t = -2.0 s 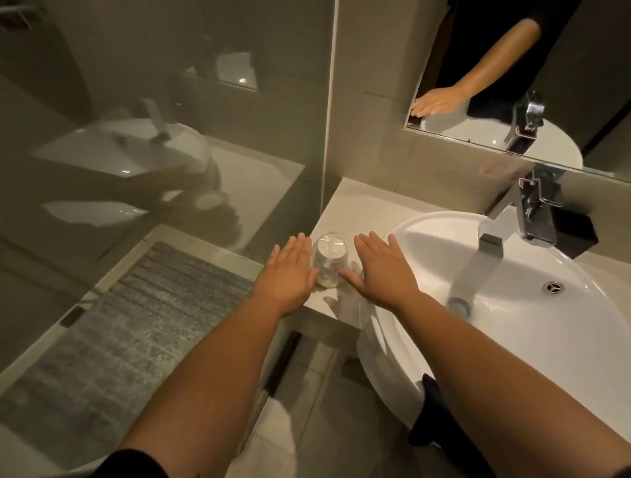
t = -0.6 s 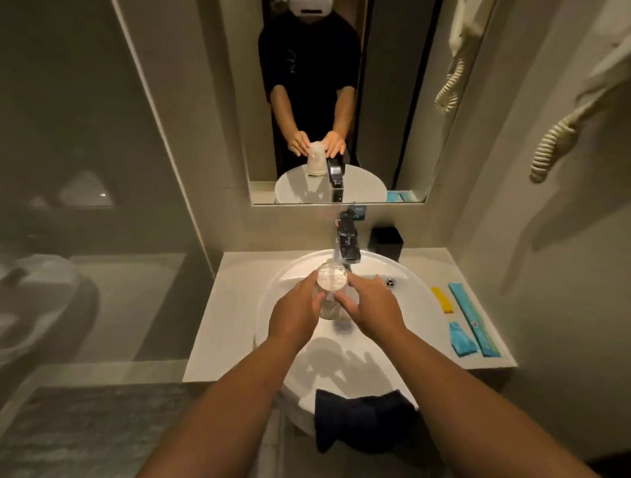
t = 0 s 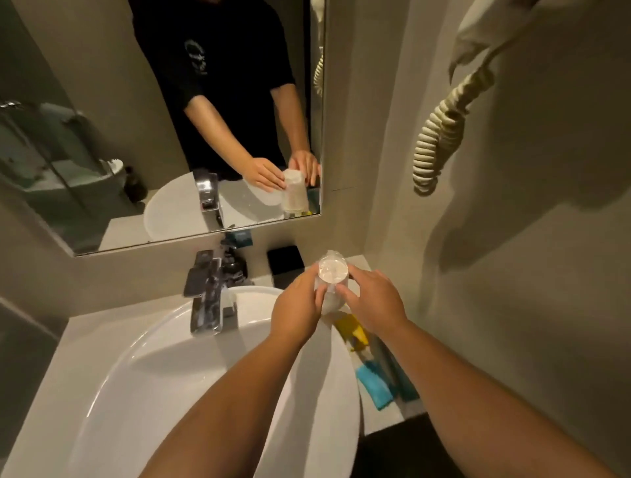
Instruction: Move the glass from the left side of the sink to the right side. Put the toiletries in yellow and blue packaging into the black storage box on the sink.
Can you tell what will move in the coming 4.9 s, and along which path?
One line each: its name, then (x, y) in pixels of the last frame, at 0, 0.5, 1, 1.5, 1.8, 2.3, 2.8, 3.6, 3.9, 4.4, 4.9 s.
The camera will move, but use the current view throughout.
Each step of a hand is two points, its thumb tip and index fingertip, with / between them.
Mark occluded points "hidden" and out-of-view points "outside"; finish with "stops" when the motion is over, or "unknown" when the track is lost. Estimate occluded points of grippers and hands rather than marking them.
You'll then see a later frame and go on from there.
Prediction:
plastic-wrapped glass: (332, 281) (343, 262) (341, 257) stops
small yellow packet: (352, 332) (352, 332) (352, 332) (352, 332) (352, 332) (352, 322) (373, 387) (345, 292) (328, 268) (293, 245) (287, 265)
small blue packet: (375, 384) (375, 384) (375, 384) (375, 384) (375, 384) (375, 384) (375, 384) (344, 271) (326, 248) (292, 233) (284, 255)
left hand: (330, 281)/(327, 263) (341, 262)/(340, 250) (338, 263)/(337, 245) (339, 273)/(337, 257) (326, 313)/(322, 308) (325, 316)/(321, 310) (325, 316)/(319, 312) (337, 281)/(341, 272) (316, 253)/(318, 252) (283, 233)/(287, 234) (270, 252)/(276, 257)
right hand: (337, 282)/(343, 266) (347, 266)/(348, 253) (345, 264)/(348, 252) (355, 270)/(361, 260) (353, 319)/(360, 320) (355, 319)/(358, 322) (374, 380)/(383, 383) (347, 282)/(344, 282) (329, 259)/(330, 262) (301, 231)/(297, 233) (293, 249)/(291, 257)

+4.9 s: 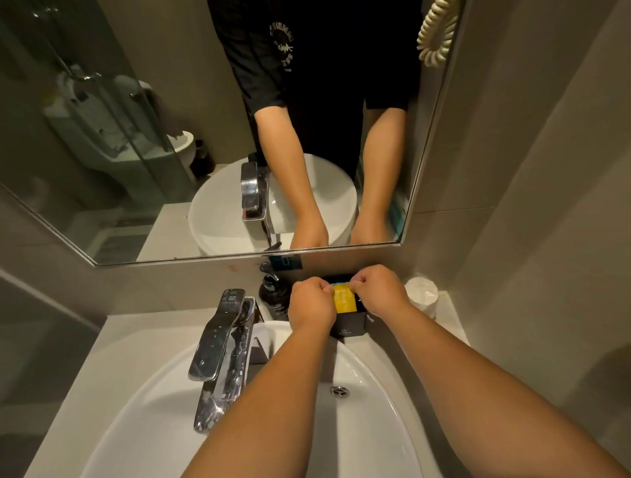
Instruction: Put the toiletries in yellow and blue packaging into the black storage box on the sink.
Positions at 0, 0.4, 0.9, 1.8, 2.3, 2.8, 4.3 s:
long blue toiletry packet: hidden hidden hidden (477, 436) (462, 408) (348, 257) (340, 261)
long white and black toiletry packet: hidden hidden hidden hidden (500, 476) hidden (483, 446)
left hand: (324, 281)/(330, 287) (322, 288)/(328, 282) (329, 288)/(326, 279) (337, 355)/(310, 324) (322, 341)/(321, 334) (338, 259)/(343, 259) (332, 350)/(310, 320)
right hand: (354, 281)/(350, 290) (357, 282)/(353, 281) (351, 283)/(361, 282) (477, 433)/(471, 414) (455, 373)/(474, 402) (353, 247)/(348, 255) (479, 452)/(488, 454)

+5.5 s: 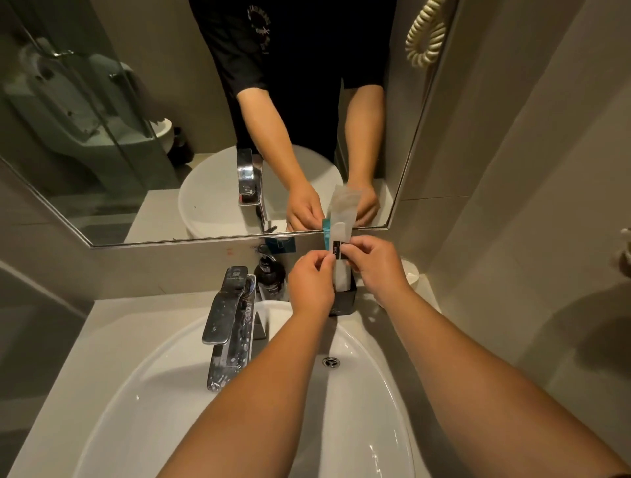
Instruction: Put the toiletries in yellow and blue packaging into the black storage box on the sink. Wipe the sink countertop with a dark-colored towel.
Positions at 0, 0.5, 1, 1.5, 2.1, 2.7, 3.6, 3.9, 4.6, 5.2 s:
long white and black toiletry packet: (342, 239) (340, 263) stops
dark navy towel: hidden hidden hidden hidden outside outside outside outside outside (43, 296)
left hand: (330, 253)/(333, 255) (324, 276)/(324, 279) (323, 273)/(315, 270) (321, 403)/(302, 366) outside outside outside outside outside (15, 319)/(22, 312)
right hand: (342, 246)/(338, 247) (340, 270)/(341, 282) (346, 269)/(354, 259) (353, 385)/(361, 343) outside outside outside outside outside (202, 389)/(207, 347)

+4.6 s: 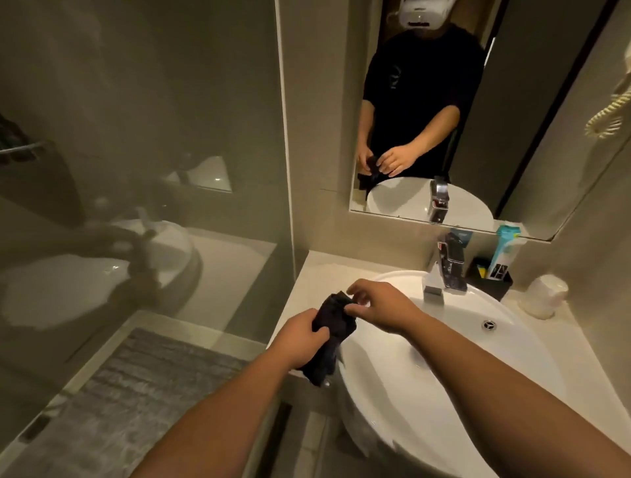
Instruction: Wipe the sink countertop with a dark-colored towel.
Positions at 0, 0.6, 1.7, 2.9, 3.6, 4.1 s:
dark navy towel: (329, 335) (306, 234) (288, 359) (338, 265) (303, 353) (294, 444)
left hand: (325, 328)/(326, 326) (299, 239)/(297, 238) (290, 368)/(299, 346) (334, 268)/(345, 258) (303, 361)/(318, 341) (283, 428)/(292, 423)
right hand: (346, 307)/(349, 294) (391, 315)/(397, 290) (392, 311)/(394, 285) (389, 314)/(394, 287) stops

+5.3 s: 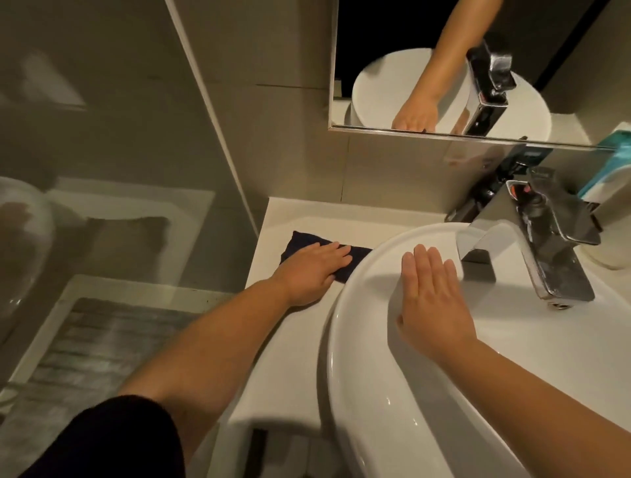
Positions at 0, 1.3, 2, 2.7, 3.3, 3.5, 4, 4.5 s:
dark navy towel: (327, 257) outside outside outside outside outside outside outside
left hand: (333, 272)/(350, 252) outside outside outside outside outside outside outside
right hand: (410, 308)/(413, 260) outside outside outside outside outside outside outside

